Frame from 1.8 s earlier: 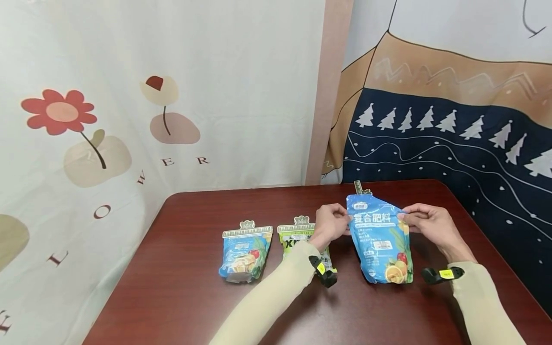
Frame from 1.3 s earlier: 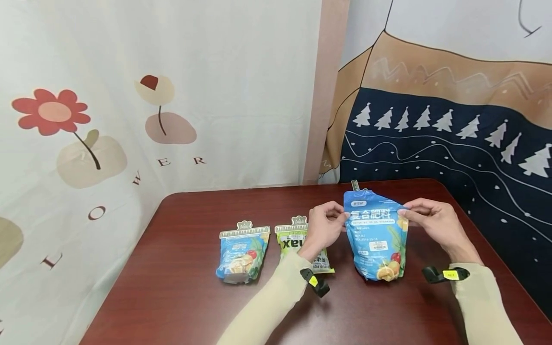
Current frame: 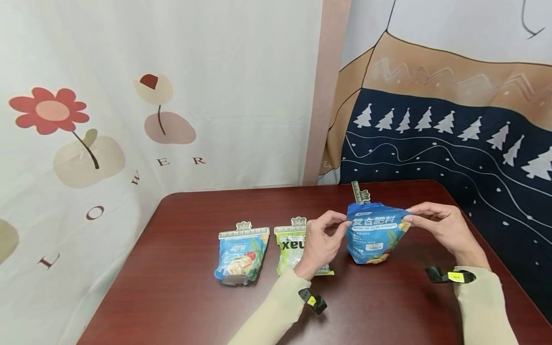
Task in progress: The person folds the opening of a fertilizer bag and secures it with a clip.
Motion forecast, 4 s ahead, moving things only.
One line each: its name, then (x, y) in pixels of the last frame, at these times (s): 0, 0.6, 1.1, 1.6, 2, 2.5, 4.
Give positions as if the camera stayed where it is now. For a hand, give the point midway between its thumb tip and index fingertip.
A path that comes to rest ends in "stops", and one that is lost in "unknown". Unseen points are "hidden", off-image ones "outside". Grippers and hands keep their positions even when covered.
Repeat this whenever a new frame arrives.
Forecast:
left hand: (345, 222) (346, 220) (345, 220) (345, 222) (344, 224) (348, 223) (369, 225)
right hand: (401, 216) (400, 215) (398, 215) (397, 218) (396, 220) (394, 221) (376, 225)

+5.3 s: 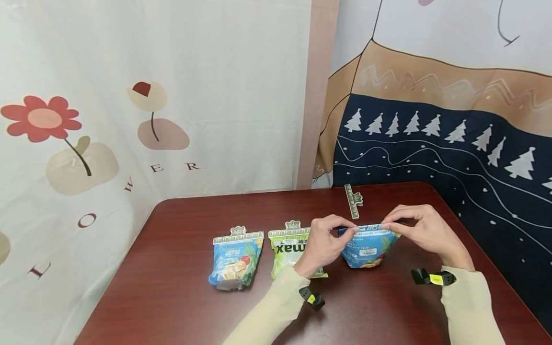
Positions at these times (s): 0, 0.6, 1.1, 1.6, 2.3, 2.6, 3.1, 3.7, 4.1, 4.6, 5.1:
left hand: (352, 228) (347, 230) (343, 229) stops
right hand: (376, 226) (381, 225) (384, 225) (386, 225) (391, 225) (394, 220) (380, 208) (370, 201) (363, 200) (355, 196) (351, 198)

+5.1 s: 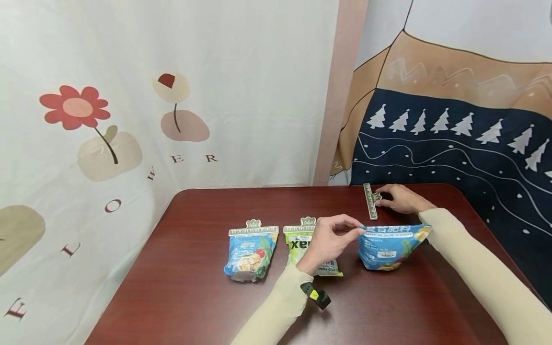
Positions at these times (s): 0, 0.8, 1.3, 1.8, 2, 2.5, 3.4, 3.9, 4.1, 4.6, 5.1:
cream piano-pattern clip with crown handle: (372, 201) (375, 196) (379, 199) (387, 196) (390, 197) (395, 197) (395, 198) (396, 203) (395, 205) (396, 213) (396, 218)
right hand: (370, 198) (371, 192) (375, 191) (385, 189) (388, 190) (393, 189) (398, 189) (397, 195) (398, 197) (399, 204) (400, 211)

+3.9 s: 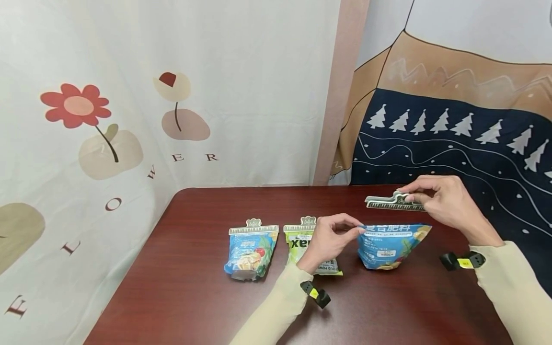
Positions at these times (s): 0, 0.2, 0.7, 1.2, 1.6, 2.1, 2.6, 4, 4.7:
cream piano-pattern clip with crown handle: (396, 202) (396, 204) (396, 212) (397, 218) (396, 222) (392, 224) (388, 226) (389, 226) (394, 226)
right hand: (397, 194) (398, 197) (399, 204) (400, 211) (399, 215) (395, 217) (391, 219) (385, 223) (405, 228)

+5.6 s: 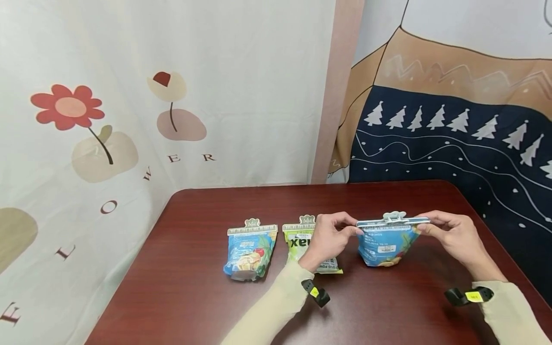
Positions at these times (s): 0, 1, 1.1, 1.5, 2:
cream piano-pattern clip with crown handle: (393, 221) (382, 210) (381, 210) (376, 214) (373, 220)
left hand: (356, 229) (348, 217) (348, 218) (346, 222) (341, 224)
right hand: (410, 223) (397, 213) (395, 214) (391, 218) (390, 223)

